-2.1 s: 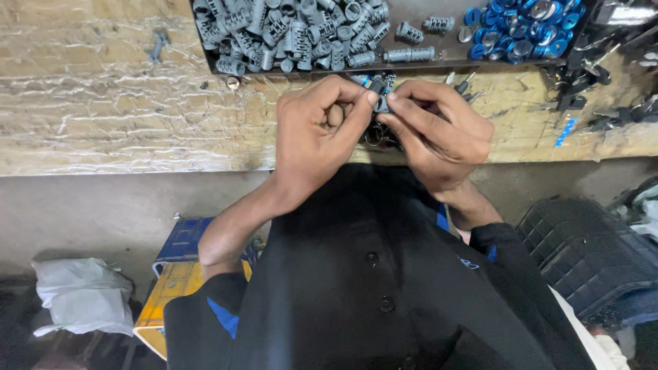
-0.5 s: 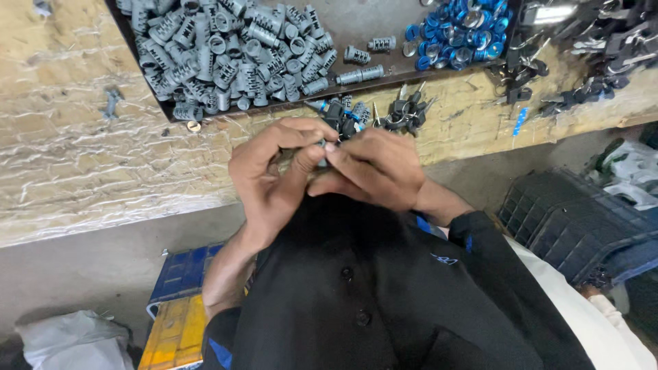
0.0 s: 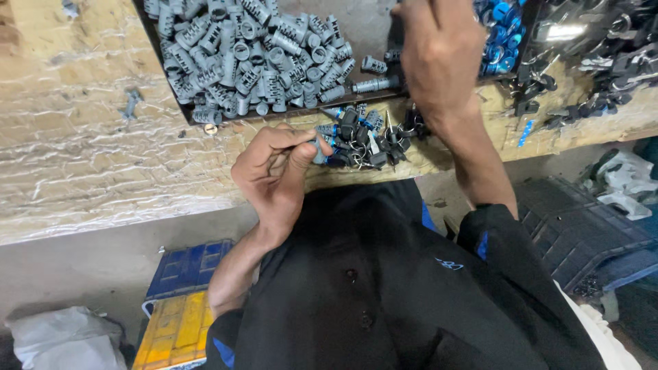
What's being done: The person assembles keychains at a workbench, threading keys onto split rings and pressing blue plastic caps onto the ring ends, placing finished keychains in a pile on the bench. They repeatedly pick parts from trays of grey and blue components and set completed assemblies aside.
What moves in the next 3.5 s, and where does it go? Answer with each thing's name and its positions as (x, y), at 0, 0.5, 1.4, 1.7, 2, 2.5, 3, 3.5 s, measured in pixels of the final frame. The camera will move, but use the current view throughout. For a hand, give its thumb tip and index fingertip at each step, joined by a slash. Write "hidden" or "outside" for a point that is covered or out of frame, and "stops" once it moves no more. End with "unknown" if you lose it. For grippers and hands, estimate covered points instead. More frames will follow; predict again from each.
grey lock cylinder: (319, 151) (332, 157) (332, 180) (274, 146) (315, 156) (320, 157) (333, 158) (310, 151)
blue cap: hidden hidden (335, 176) (276, 142) (317, 152) (326, 156) (339, 158) (321, 148)
left hand: (312, 146)/(309, 139) (328, 154)/(328, 145) (337, 173)/(335, 168) (273, 149)/(287, 140) (319, 153)/(327, 152) (326, 159)/(330, 146) (335, 162)/(345, 145) (318, 165)/(335, 151)
right hand: (414, 14)/outside (403, 75)/(402, 70) (379, 179)/(384, 171) (366, 172)/(378, 157) (373, 179)/(385, 169) (369, 164)/(362, 152) (368, 159)/(354, 146) (390, 151)/(407, 121)

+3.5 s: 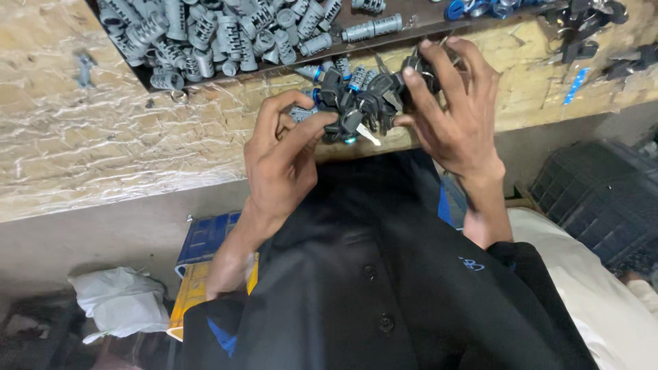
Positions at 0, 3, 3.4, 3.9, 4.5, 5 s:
bunch of black keys with lock cylinders: (360, 103) (340, 110) stops
tiny metal lock part: hidden hidden (350, 79) (340, 85) (320, 81) (305, 81)
left hand: (316, 131)/(331, 113) (321, 84)/(331, 72) (345, 99)/(352, 77) (331, 92)/(333, 84) (318, 89)/(320, 92) (302, 88)/(308, 86)
right hand: (401, 112)/(421, 71) outside (359, 87)/(349, 81) outside outside outside

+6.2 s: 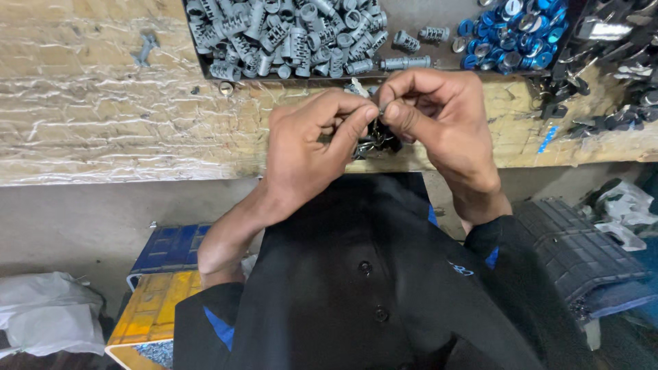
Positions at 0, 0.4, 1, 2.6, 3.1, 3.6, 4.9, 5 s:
tiny metal lock part: (378, 111) (380, 116) (382, 118) (296, 89) (286, 82) (301, 80) (368, 131) (371, 137)
left hand: (373, 110)/(370, 109) (375, 116)/(367, 116) (376, 121)/(365, 118) (294, 89)/(296, 94) (280, 84)/(281, 89) (296, 84)/(298, 85) (361, 136)/(363, 134) (362, 136)/(365, 135)

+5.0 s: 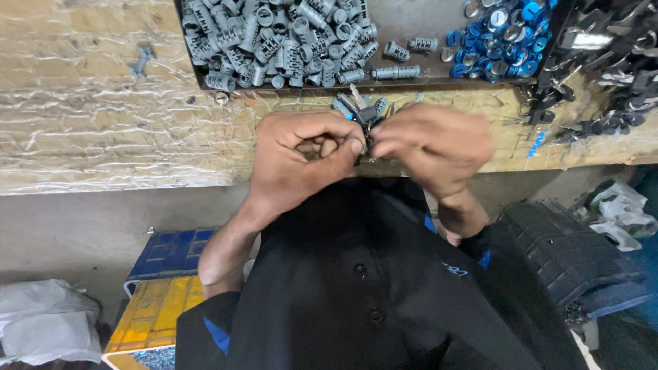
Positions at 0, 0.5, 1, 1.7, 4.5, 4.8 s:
grey lock cylinder: hidden hidden hidden (382, 139) (324, 140) (320, 146)
tiny metal lock part: (363, 144) (331, 122) (343, 127) (373, 137) hidden hidden
left hand: (355, 143)/(357, 142) (328, 123)/(334, 126) (342, 127)/(347, 130) (366, 134)/(366, 146) (311, 134)/(308, 122) (312, 141)/(307, 129)
right hand: (384, 119)/(389, 105) (450, 36)/(445, 33) unknown

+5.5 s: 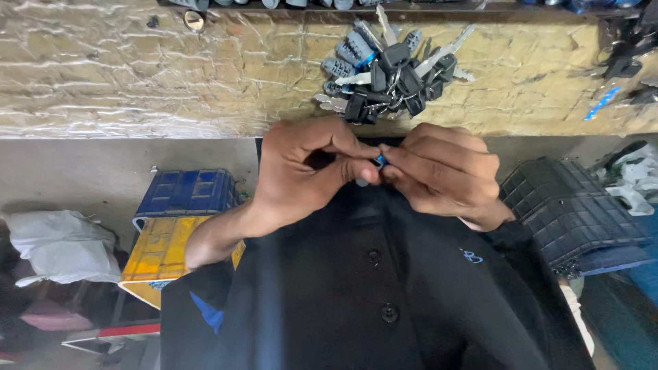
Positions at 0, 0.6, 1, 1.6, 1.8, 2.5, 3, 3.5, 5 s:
bunch of black keys with lock cylinders: (391, 78) (391, 78) (391, 78) (389, 77) (385, 74) (389, 63) (391, 70) (385, 51) (385, 51)
grey lock cylinder: (367, 174) (361, 177) (309, 134) (310, 89) (340, 65) (343, 90) (313, 60) (347, 61) hidden
blue cap: (380, 160) (344, 143) (317, 131) (317, 84) (350, 61) (352, 88) (355, 76) (358, 65) hidden
left hand: (373, 161)/(365, 153) (368, 157)/(377, 125) (328, 139)/(331, 130) (320, 86)/(326, 82) (353, 71)/(354, 62) (347, 85)/(354, 68) (335, 77)/(347, 58) (329, 60)/(333, 46) (326, 53)/(342, 52)
right hand: (380, 162)/(387, 146) (358, 184)/(376, 153) (371, 147)/(343, 173) (409, 97)/(414, 83) (425, 50)/(442, 31) (367, 89)/(381, 77) outside outside unknown

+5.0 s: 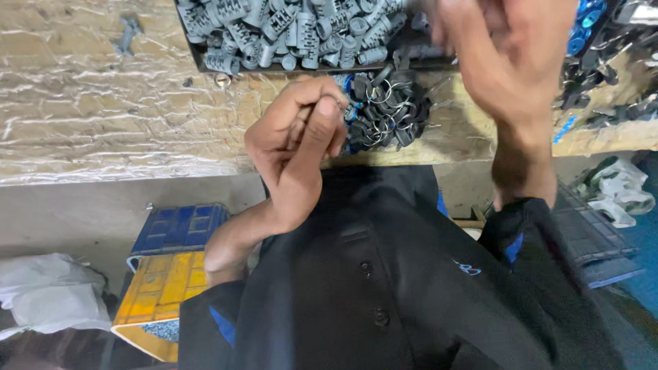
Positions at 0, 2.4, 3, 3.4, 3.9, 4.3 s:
left hand: (331, 105)/(344, 103) (318, 94)/(328, 91) (352, 119)/(363, 113) (357, 121)/(368, 118) (355, 126)/(358, 127) (358, 113)/(363, 115)

